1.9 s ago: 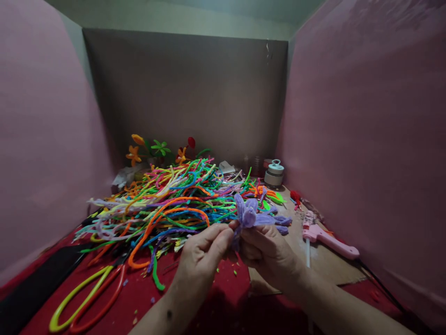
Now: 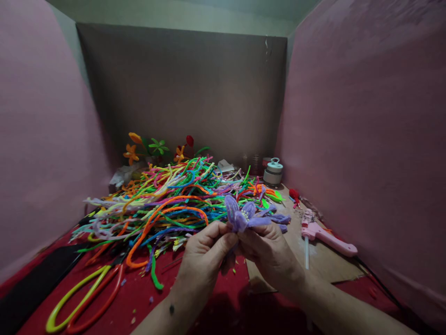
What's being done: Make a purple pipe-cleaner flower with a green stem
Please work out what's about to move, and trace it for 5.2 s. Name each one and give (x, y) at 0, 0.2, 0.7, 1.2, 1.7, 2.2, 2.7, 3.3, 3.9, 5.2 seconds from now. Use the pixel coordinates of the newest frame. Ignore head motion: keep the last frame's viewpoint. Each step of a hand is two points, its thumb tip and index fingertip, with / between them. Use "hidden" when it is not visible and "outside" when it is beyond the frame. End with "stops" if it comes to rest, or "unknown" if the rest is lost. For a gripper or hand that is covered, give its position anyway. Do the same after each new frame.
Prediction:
purple pipe-cleaner flower: (242, 217) (241, 217) (237, 218) (234, 217) (243, 215) (245, 197) (244, 204) (221, 192) (223, 198) (226, 200)
left hand: (238, 232)/(235, 244) (240, 234)/(236, 242) (223, 230)/(207, 204) (232, 222)/(227, 217) (237, 214)/(233, 210) (241, 213)/(235, 203) (248, 224)/(252, 228) (235, 211)/(230, 217) (235, 216)/(231, 221) (237, 220)/(232, 224)
right hand: (241, 229)/(245, 250) (242, 226)/(249, 249) (236, 225)/(242, 246) (235, 227)/(242, 247) (245, 224)/(251, 243) (246, 207)/(245, 218) (246, 212)/(246, 228) (275, 190)/(270, 190) (267, 192)/(266, 191) (286, 207)/(279, 205)

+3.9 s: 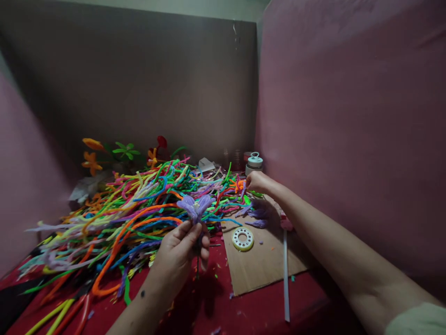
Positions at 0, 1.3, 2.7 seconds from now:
purple pipe-cleaner flower: (195, 207) (199, 208) (210, 216)
purple pipe-cleaner petal: hidden (254, 206) (228, 229)
left hand: (208, 226)/(206, 230) (211, 229)/(208, 233) (223, 235)/(224, 231)
right hand: (248, 189)/(247, 188) (265, 204)/(258, 203) (235, 218)/(237, 213)

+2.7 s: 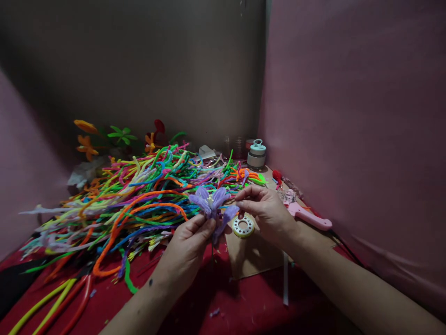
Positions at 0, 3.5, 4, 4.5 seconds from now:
purple pipe-cleaner flower: (210, 202) (198, 199) stops
purple pipe-cleaner petal: (228, 216) (210, 205) stops
left hand: (222, 222)/(224, 218) (204, 215)/(211, 212) (205, 215)/(208, 222) (205, 216)/(206, 223)

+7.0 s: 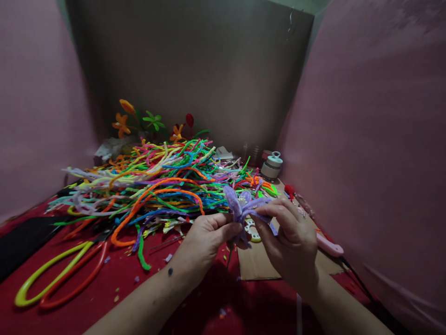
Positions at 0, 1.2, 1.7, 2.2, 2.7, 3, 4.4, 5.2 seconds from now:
purple pipe-cleaner flower: (240, 206) (253, 221) (254, 221) (244, 201) (238, 183) (236, 190) (228, 191) (236, 202)
purple pipe-cleaner petal: (259, 216) (264, 243) (264, 243) (250, 217) hidden hidden hidden hidden
left hand: (246, 223)/(252, 232) (253, 236)/(257, 248) (257, 241)/(261, 249) (239, 217)/(238, 228) (233, 208)/(236, 214) (232, 216)/(230, 226) (208, 203)/(218, 192) (221, 212)/(244, 200)
right hand: (258, 217)/(256, 217) (250, 228)/(247, 235) (252, 229)/(244, 235) (244, 210)/(236, 216) (232, 197)/(227, 200) (232, 201)/(227, 205) (238, 197)/(238, 216) (239, 211)/(231, 223)

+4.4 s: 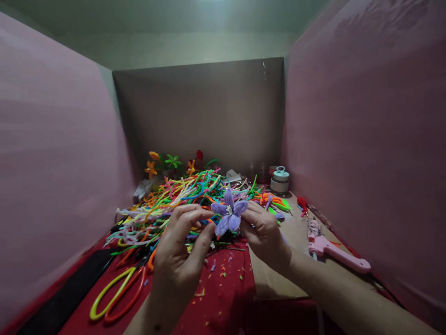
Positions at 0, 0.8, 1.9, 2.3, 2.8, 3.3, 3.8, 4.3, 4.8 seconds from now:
purple pipe-cleaner flower: (229, 213) (232, 222) (240, 216) (240, 217) (239, 221) (242, 235) (246, 218) (251, 205) (251, 206)
left hand: (213, 225)/(217, 216) (216, 231)/(229, 221) (250, 239)/(252, 225) (231, 241)/(239, 226) (232, 245)/(237, 237) (239, 212)/(228, 227) (227, 204)/(226, 224) (229, 208)/(237, 219) (251, 217)/(254, 231)
right hand: (238, 218)/(240, 233) (239, 229)/(234, 240) (247, 232)/(247, 246) (248, 229)/(249, 243) (247, 230)/(248, 243) (246, 238)/(262, 255) (252, 226)/(258, 240) (249, 213)/(244, 219) (249, 212)/(245, 225)

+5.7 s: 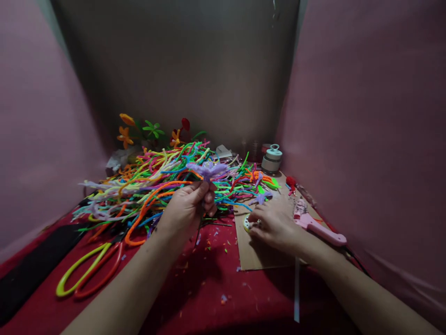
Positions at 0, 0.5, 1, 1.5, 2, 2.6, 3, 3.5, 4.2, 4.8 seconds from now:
purple pipe-cleaner flower: (208, 171) (206, 178) (212, 179) (213, 181) (217, 181) (214, 182) (217, 183) (210, 180) (235, 194) (240, 197)
yellow-green tape roll: (249, 224) (249, 220) (235, 209) (235, 206) (239, 208) (240, 209) (243, 212) (242, 211) (245, 225) (245, 225)
left hand: (212, 181)/(213, 189) (208, 188)/(211, 196) (219, 195)/(226, 193) (219, 195)/(226, 194) (222, 198)/(227, 199) (220, 197)/(224, 198) (221, 198)/(225, 201) (215, 193)/(218, 195) (238, 207)/(238, 221) (238, 212)/(235, 227)
right hand: (252, 226)/(250, 225) (253, 227)/(246, 211) (238, 205)/(236, 198) (239, 210)/(239, 204) (241, 207)/(240, 205) (243, 208)/(241, 205) (241, 214)/(235, 205) (243, 209)/(247, 214) (239, 209)/(241, 216) (236, 209)/(236, 211)

